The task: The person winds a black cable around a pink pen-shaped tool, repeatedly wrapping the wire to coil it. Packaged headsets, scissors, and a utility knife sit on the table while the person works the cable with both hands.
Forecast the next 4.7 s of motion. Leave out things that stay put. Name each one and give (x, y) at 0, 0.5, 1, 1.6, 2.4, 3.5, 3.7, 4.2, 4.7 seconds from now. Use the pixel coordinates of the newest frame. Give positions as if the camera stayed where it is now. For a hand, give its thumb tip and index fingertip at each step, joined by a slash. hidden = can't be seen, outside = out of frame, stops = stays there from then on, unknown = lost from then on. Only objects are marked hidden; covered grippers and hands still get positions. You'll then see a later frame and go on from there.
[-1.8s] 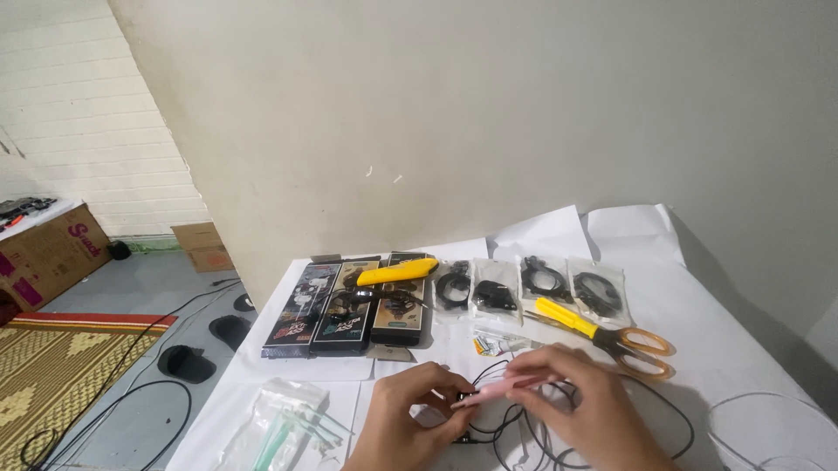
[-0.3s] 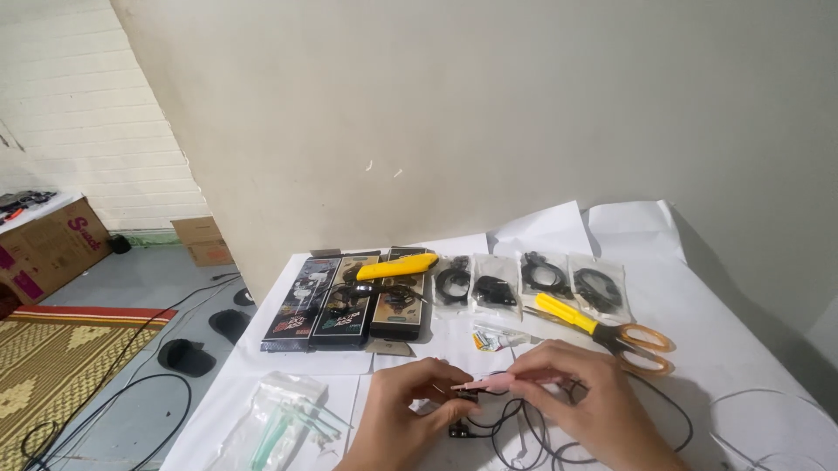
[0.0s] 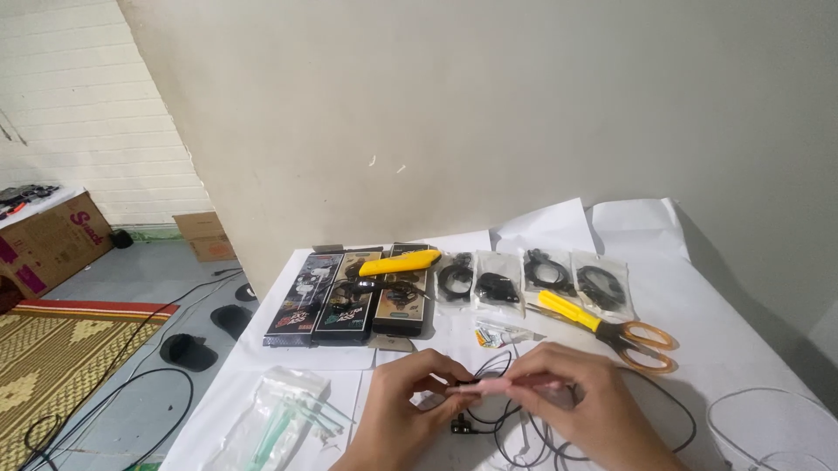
pink pen-shaped tool: (494, 386) (498, 385) (514, 384) (507, 389) (507, 389) (503, 404) (512, 397) (506, 395) (502, 399)
left hand: (475, 404)/(471, 387) (469, 400)/(467, 382) (471, 409)/(475, 392) (479, 415)/(480, 397) (478, 414)/(478, 392) (472, 435)/(486, 401) (471, 427)/(483, 397) (475, 425)/(475, 403) (474, 428)/(479, 404)
right hand: (515, 398)/(511, 384) (510, 397)/(509, 385) (513, 401)/(506, 373) (507, 405)/(504, 389) (512, 405)/(507, 388) (504, 421)/(504, 407) (506, 415)/(505, 402) (503, 411)/(503, 395) (492, 413)/(498, 403)

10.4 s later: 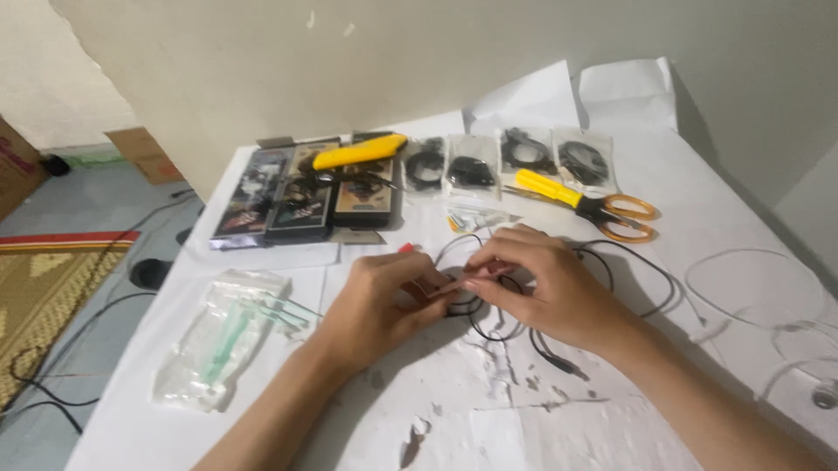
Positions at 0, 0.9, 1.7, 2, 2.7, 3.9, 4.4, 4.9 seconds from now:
left hand: (454, 303)/(445, 291) (458, 302)/(444, 293) (452, 297)/(451, 276) (451, 296)/(452, 221) (446, 295)/(451, 273) (443, 295)/(447, 275) stops

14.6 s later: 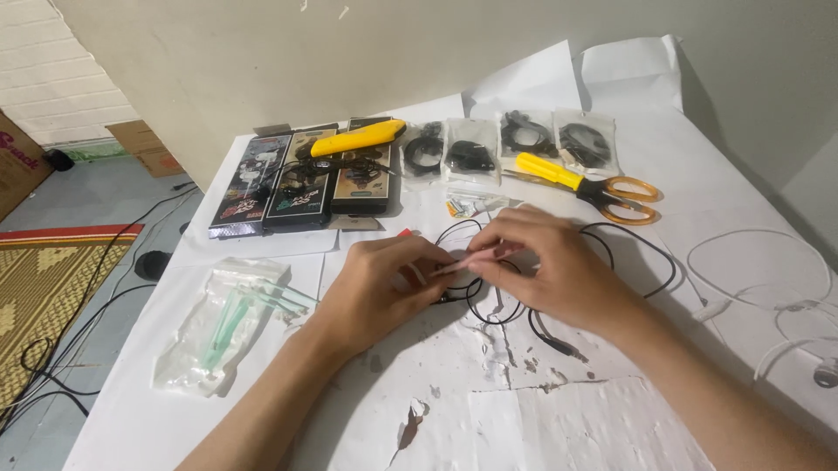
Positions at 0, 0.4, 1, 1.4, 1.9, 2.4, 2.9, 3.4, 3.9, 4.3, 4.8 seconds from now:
right hand: (475, 266)/(470, 261) (481, 261)/(471, 259) (475, 268)/(465, 266) (480, 265)/(473, 260) (478, 272)/(474, 265) (479, 266)/(472, 269) (476, 262)/(477, 275) (477, 253)/(479, 270) (480, 253)/(485, 271) (472, 259)/(474, 259) (473, 261)/(468, 248)

